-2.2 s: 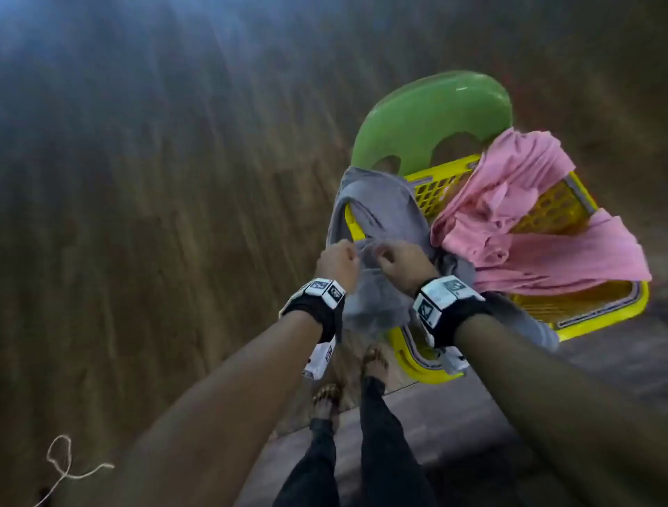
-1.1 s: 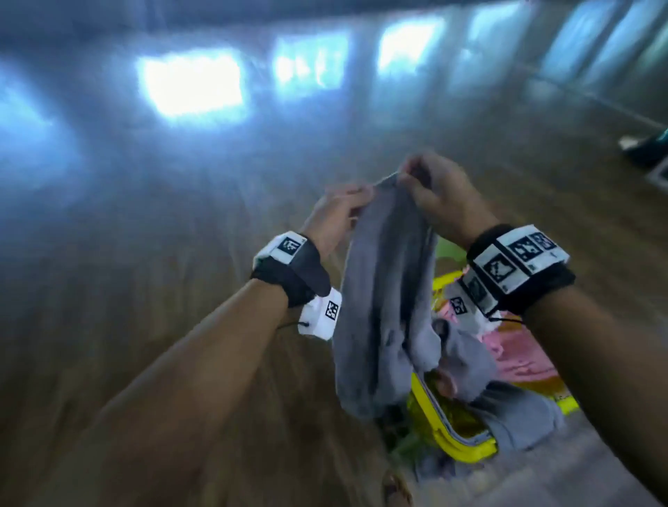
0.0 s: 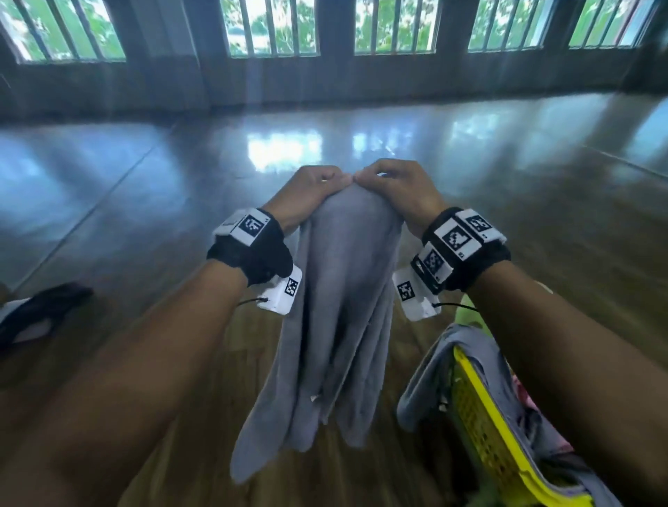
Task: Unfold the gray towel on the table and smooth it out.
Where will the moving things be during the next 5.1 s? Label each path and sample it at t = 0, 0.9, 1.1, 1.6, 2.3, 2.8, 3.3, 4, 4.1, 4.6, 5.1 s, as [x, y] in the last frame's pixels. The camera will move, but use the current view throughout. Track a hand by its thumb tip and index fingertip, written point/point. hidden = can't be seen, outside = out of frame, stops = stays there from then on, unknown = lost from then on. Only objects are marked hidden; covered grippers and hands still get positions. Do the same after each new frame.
gray towel: [334, 319] [371, 339] [365, 332] [369, 347] [383, 337] [381, 345] [384, 336] [393, 350] [393, 350] [409, 352] [396, 356]
left hand: [353, 178]/[342, 199] [374, 220]/[375, 242] [372, 211]/[383, 231] [384, 221]/[384, 246] [399, 206]/[393, 238] [408, 213]/[399, 241] [410, 203]/[399, 235] [418, 222]/[400, 243] [423, 233]/[403, 254] [393, 215]/[400, 219] [445, 236]/[431, 226]
right hand: [355, 179]/[358, 188] [387, 210]/[391, 234] [382, 230]/[382, 252] [414, 197]/[406, 225] [423, 204]/[411, 226] [412, 227]/[398, 242] [398, 244]/[390, 262] [427, 222]/[415, 245] [444, 205]/[431, 232] [474, 218]/[469, 231] [450, 225]/[439, 230]

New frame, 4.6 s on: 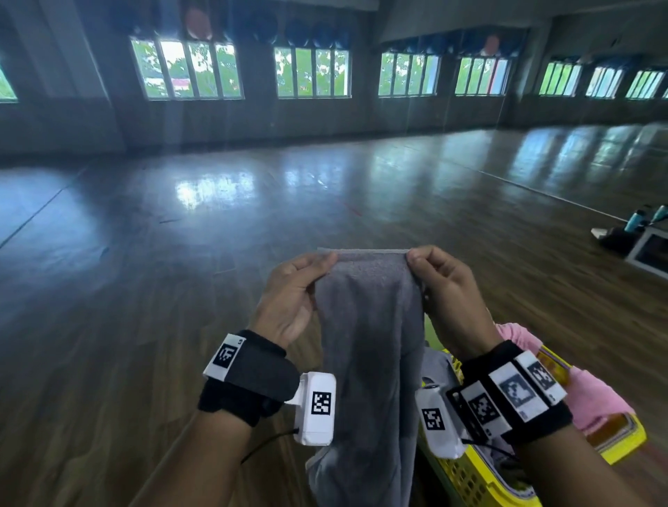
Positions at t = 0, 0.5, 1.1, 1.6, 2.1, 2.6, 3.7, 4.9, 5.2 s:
gray towel: [371, 397] [359, 404] [384, 365] [383, 398] [401, 421] [564, 486] outside outside outside
left hand: [337, 259]/[343, 263] [387, 275]/[373, 266] [383, 271]/[379, 295] [382, 278]/[374, 307] [414, 305]/[389, 331] [619, 391]/[560, 400] outside outside outside
right hand: [410, 255]/[407, 268] [391, 264]/[381, 269] [430, 233]/[423, 255] [402, 276]/[396, 297] [411, 326]/[409, 331] [618, 415]/[652, 445] outside unknown

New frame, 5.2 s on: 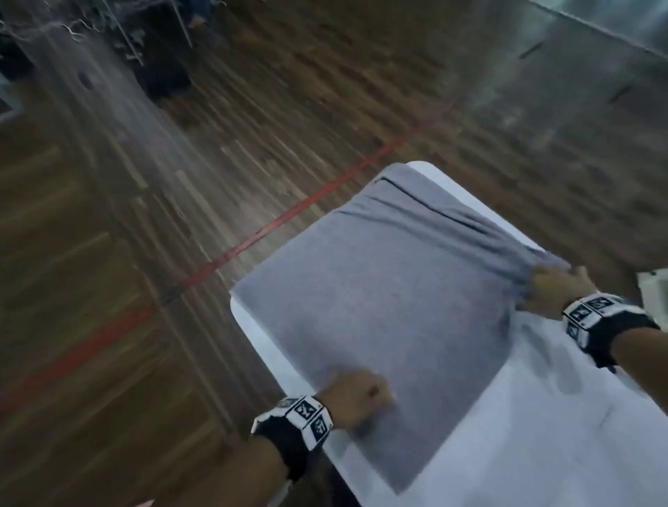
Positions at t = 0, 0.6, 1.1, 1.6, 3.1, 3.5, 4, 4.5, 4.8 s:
gray towel: [386, 293] [370, 279] [399, 316] [403, 328] [442, 360] [509, 426] [510, 416] [510, 416] [494, 395]
left hand: [393, 401]/[380, 403] [400, 434]/[407, 350] outside outside outside outside outside outside outside
right hand: [511, 302]/[515, 294] [474, 353]/[485, 298] outside/[660, 481] outside outside outside outside outside outside

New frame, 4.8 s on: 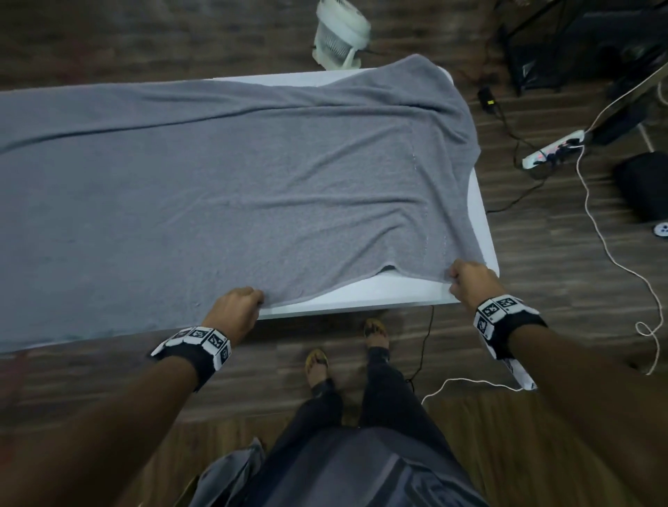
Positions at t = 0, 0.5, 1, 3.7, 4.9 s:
gray towel: [204, 204] [210, 206] [232, 229] stops
left hand: [251, 316]/[254, 312] [236, 332]/[237, 329] [245, 347]/[249, 342] unknown
right hand: [457, 286]/[453, 277] [461, 338]/[459, 330] [434, 348]/[435, 345] unknown

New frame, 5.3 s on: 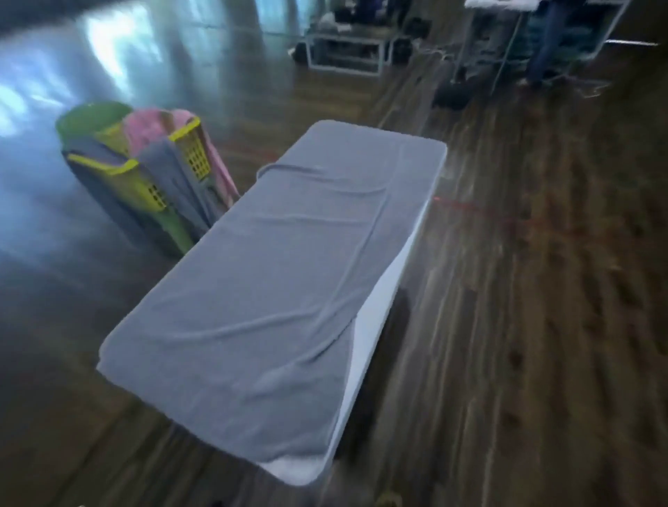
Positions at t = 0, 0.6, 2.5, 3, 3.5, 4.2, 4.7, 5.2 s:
gray towel: [297, 256] [297, 256] [297, 256] [297, 256] [297, 256] [335, 202] [354, 181] [354, 177]

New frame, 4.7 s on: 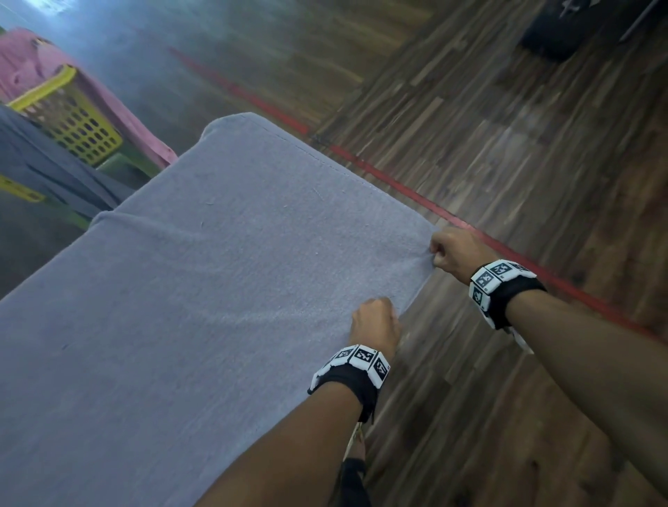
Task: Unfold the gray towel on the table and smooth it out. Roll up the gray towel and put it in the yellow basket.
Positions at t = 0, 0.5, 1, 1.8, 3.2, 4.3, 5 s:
gray towel: [167, 335] [154, 338] [158, 336] [195, 359] stops
left hand: [386, 316]/[391, 320] [351, 318]/[344, 306] [362, 314]/[355, 315] unknown
right hand: [444, 260]/[439, 257] [399, 253]/[398, 244] [411, 244]/[408, 243] unknown

